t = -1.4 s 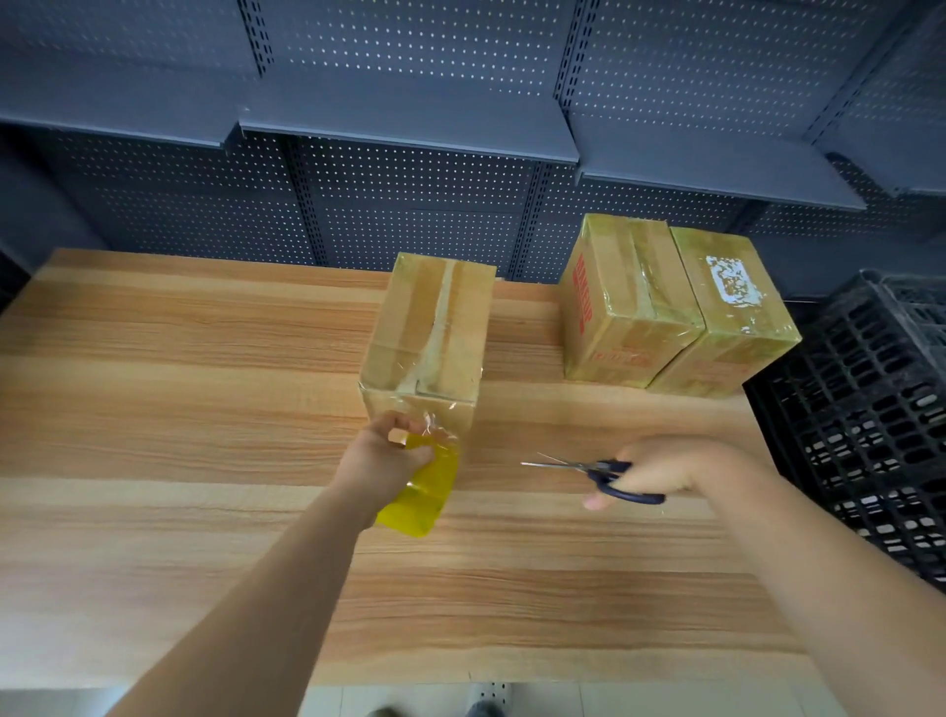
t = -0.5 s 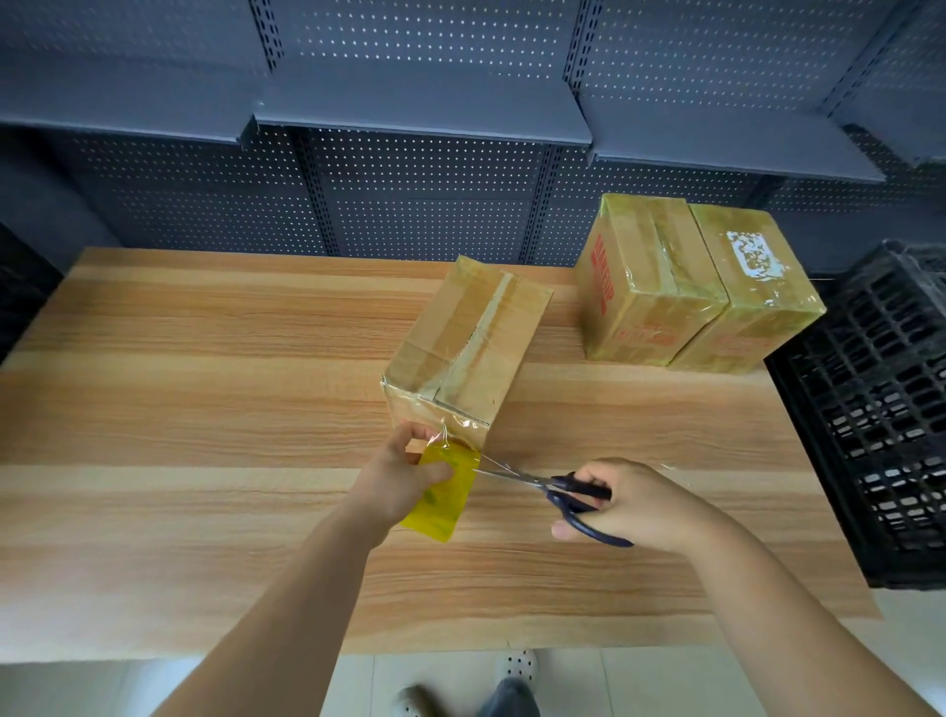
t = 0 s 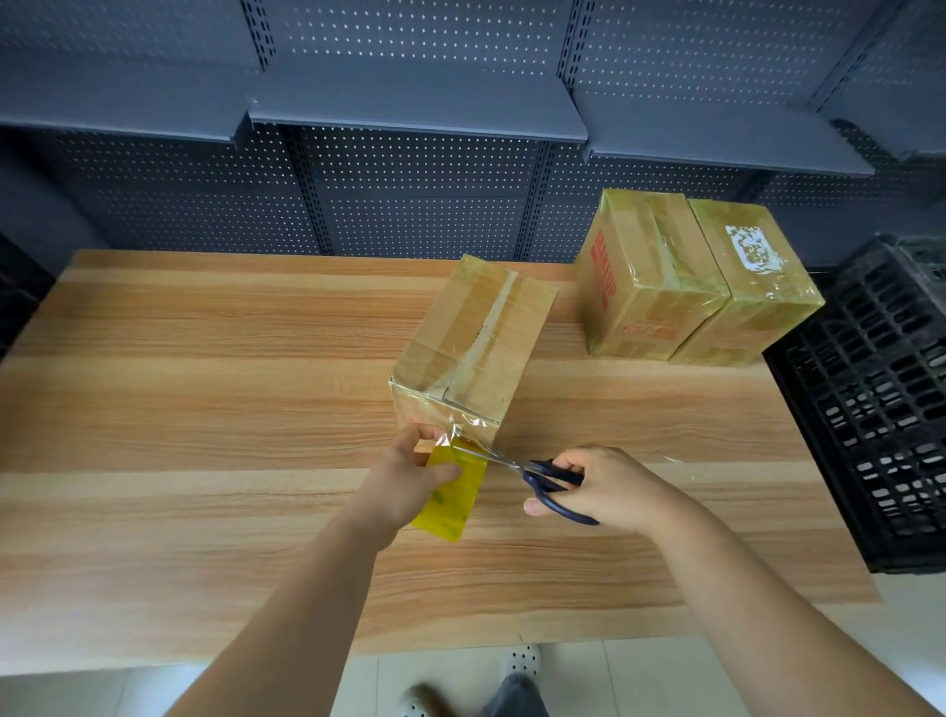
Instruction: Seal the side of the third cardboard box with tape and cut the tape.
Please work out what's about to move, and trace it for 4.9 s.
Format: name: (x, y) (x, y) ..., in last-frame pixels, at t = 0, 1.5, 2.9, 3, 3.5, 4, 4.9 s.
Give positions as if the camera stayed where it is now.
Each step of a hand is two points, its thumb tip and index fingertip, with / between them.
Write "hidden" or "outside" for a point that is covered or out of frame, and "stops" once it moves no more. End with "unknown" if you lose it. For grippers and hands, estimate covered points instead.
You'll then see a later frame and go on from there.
taped cardboard box: (473, 350) (467, 336) (470, 341) (470, 341) (455, 350) (446, 345) (439, 328)
yellow tape roll: (451, 491) (463, 493) (455, 498) (454, 499) (465, 505) (445, 487) (440, 483)
dark-handled scissors: (526, 470) (576, 474) (526, 450) (526, 452) (545, 460) (607, 463) (490, 327)
left hand: (458, 468)/(450, 443) (465, 477)/(456, 451) (442, 433)/(442, 448) (444, 436)/(444, 449) (458, 444)/(460, 449) (440, 435)/(439, 441) (444, 455)/(429, 441)
right hand: (517, 510)/(549, 498) (566, 516)/(593, 495) (526, 491)/(559, 466) (522, 495)/(553, 467) (536, 503)/(566, 476) (592, 494)/(626, 492) (456, 341)/(490, 349)

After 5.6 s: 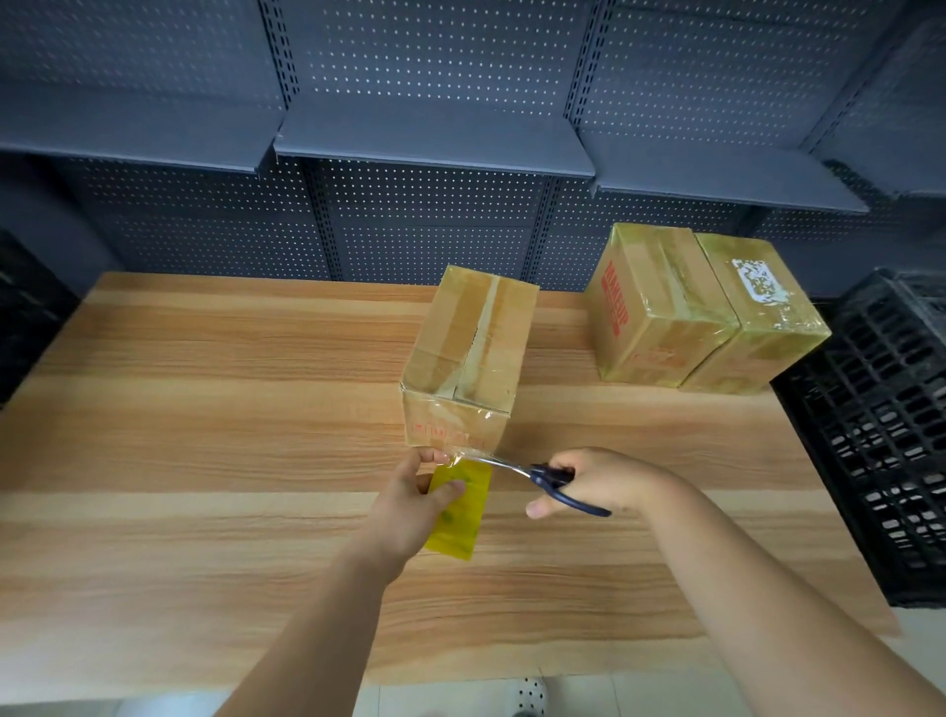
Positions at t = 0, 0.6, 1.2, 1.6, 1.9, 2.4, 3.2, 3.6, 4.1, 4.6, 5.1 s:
taped cardboard box: (469, 358) (473, 359) (473, 363) (473, 363) (465, 365) (486, 366) (522, 374) (488, 371) (488, 371) (492, 366) (491, 357)
yellow tape roll: (458, 509) (458, 510) (453, 514) (451, 518) (446, 520) (434, 511) (434, 515) (388, 503) (407, 513) (417, 524) (417, 524)
dark-handled scissors: (535, 475) (518, 468) (516, 473) (519, 471) (526, 470) (560, 483) (548, 477) (539, 466) (541, 468) (545, 478) (654, 501)
left hand: (461, 482)/(451, 464) (454, 457)/(447, 461) (445, 454)/(437, 469) (444, 455)/(438, 471) (450, 455)/(444, 468) (438, 454)/(433, 463) (445, 467)/(442, 471) (411, 505)/(423, 485) (446, 575)/(459, 506) (501, 414)/(510, 378) (510, 399)/(508, 368)
right hand: (523, 512)/(552, 495) (511, 508)/(549, 491) (503, 509)/(551, 495) (514, 513)/(567, 484) (519, 510)/(576, 482) (554, 539)/(592, 497) (551, 524)/(571, 457) (541, 509)/(557, 438) (544, 509)/(563, 448) (551, 509)/(567, 475) (637, 519)/(669, 521)

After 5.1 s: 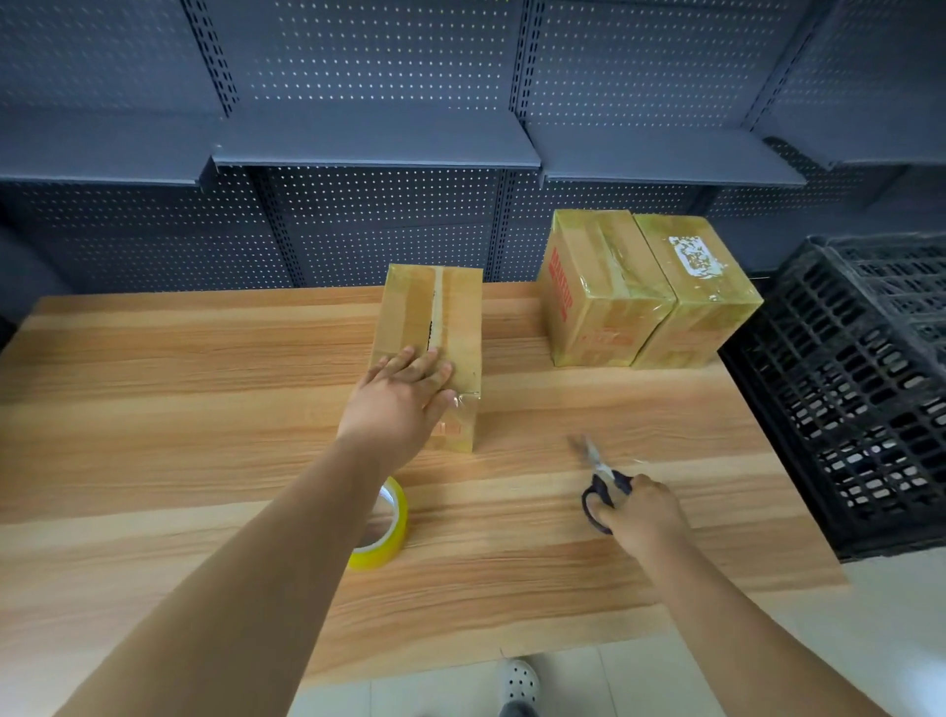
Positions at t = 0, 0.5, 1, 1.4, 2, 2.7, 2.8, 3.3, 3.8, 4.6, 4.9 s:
dark-handled scissors: (603, 476) (618, 464) stops
left hand: (449, 387)/(449, 358) (440, 376)/(447, 349) (438, 372)/(448, 348) (438, 372)/(449, 350) (450, 378)/(450, 352) (441, 413)/(438, 355) (443, 395)/(432, 350) (444, 391)/(439, 338) (436, 391)/(424, 360) (430, 380)/(439, 332) (438, 382)/(434, 332)
right hand: (590, 496)/(622, 495) (445, 429)/(459, 420) (467, 407)/(464, 407) (452, 409)/(465, 414) (456, 413)/(462, 409) (468, 414)/(487, 390) (454, 401)/(467, 353) (461, 408)/(456, 347) (459, 392)/(452, 342) (485, 390)/(459, 349) (479, 390)/(468, 351)

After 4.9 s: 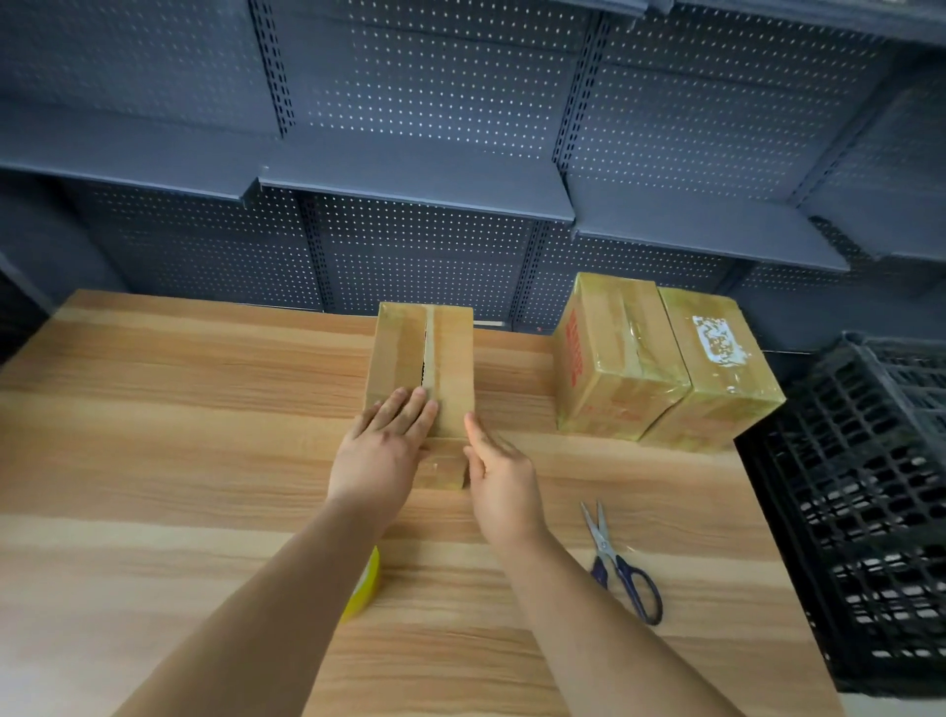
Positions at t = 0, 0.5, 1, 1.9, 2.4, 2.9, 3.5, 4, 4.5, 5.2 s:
taped cardboard box: (423, 387) (424, 390) (422, 387) (419, 382) (527, 342) (534, 338) stops
yellow tape roll: (362, 581) (362, 581) (362, 581) (362, 581) (362, 581) (362, 581) (337, 563) (344, 552) (443, 511) (518, 500)
left hand: (428, 441)/(432, 388) (430, 435)/(434, 385) (423, 440)/(436, 388) (419, 429)/(419, 374) (535, 367)/(538, 325) (378, 417)/(371, 387) (352, 609)/(349, 566) (341, 592)/(337, 591) (449, 537)/(429, 546) (549, 538)/(539, 527)
right hand: (469, 453)/(463, 412) (457, 446)/(462, 411) (462, 451)/(468, 399) (473, 447)/(476, 385) (622, 437)/(632, 409) (440, 503)/(440, 474) (385, 589)/(377, 536) (390, 545)/(380, 531) (496, 502)/(488, 510) (572, 572)/(551, 532)

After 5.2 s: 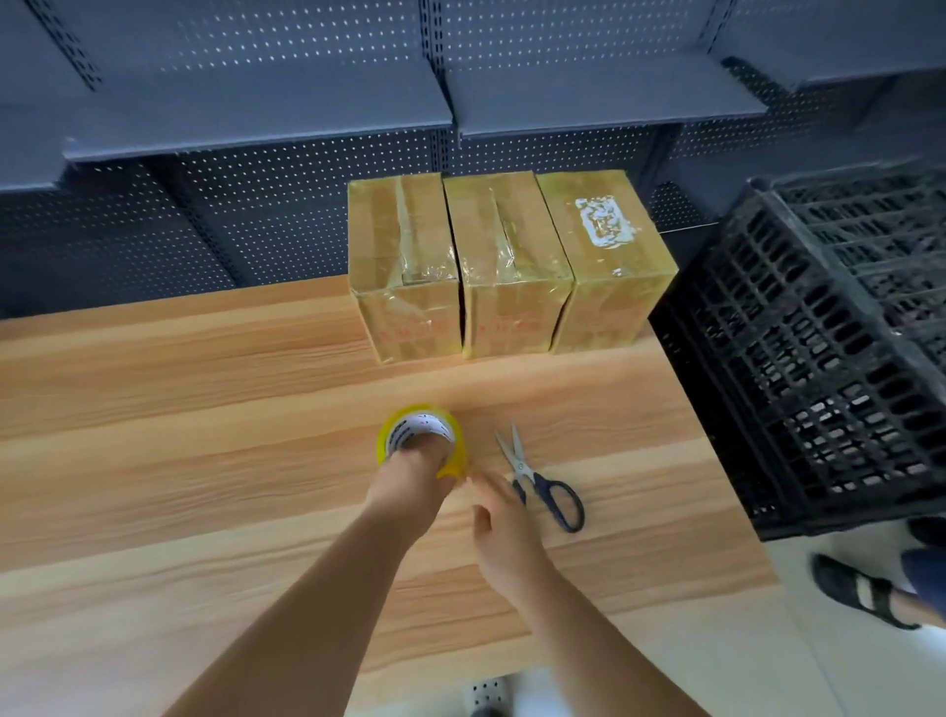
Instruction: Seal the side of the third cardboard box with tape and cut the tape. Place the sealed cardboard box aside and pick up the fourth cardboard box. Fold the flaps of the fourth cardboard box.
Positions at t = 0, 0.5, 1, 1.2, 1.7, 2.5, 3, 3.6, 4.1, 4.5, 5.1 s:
flat cardboard box with white shipping label: hidden hidden hidden outside outside outside outside outside (177, 457) (232, 446) (218, 447)
left hand: (453, 476)/(440, 468) (450, 466)/(447, 450) (246, 476)/(240, 437) outside outside outside outside outside (47, 571)/(30, 535) (197, 587)/(169, 528) (273, 551)/(272, 512)
right hand: (479, 504)/(454, 470) (490, 508)/(478, 464) (314, 469)/(317, 442) outside outside outside outside outside (192, 575)/(208, 521) (284, 562)/(291, 512) (298, 548)/(292, 510)

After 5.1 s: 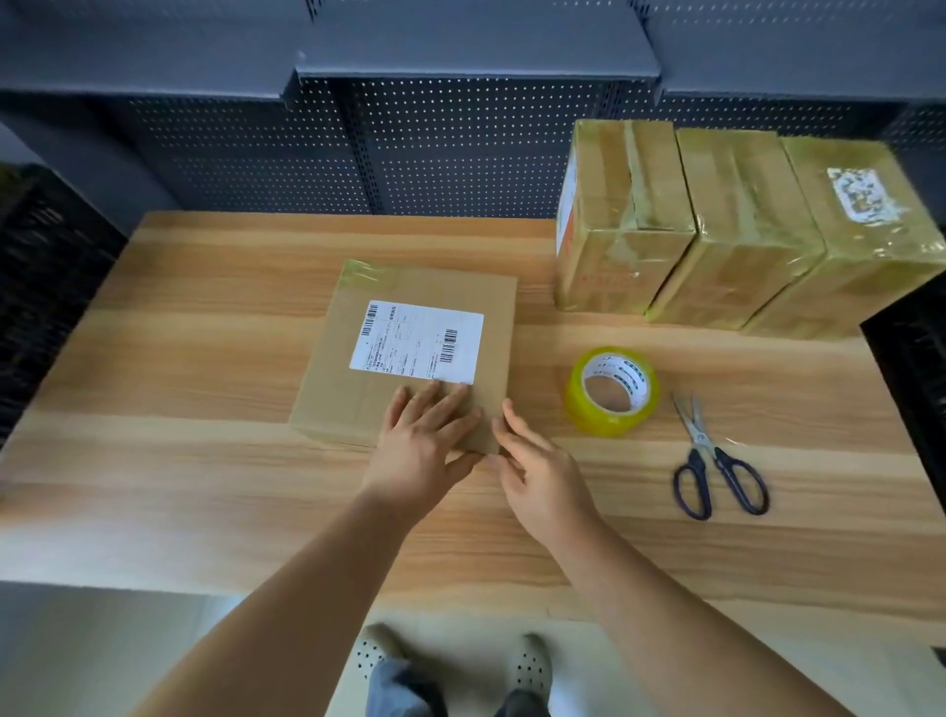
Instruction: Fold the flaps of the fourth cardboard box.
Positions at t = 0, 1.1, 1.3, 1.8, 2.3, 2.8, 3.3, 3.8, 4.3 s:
flat cardboard box with white shipping label: (409, 356) (367, 345) (390, 326) (401, 320) (410, 298) (404, 295) (402, 295) (410, 293) (409, 292)
left hand: (479, 455)/(472, 421) (355, 312)/(325, 244) (447, 391)/(405, 284) (394, 372)/(406, 287) (393, 339)/(399, 266) (387, 332)/(397, 261) (363, 328)/(399, 311) (389, 332)/(394, 254) (388, 329)/(398, 310)
right hand: (495, 459)/(492, 423) (448, 352)/(454, 371) (454, 334)/(465, 371) (418, 352)/(423, 333) (420, 340)/(417, 317) (413, 332)/(406, 332) (408, 346)/(413, 325) (411, 332)/(415, 274) (422, 345)/(416, 335)

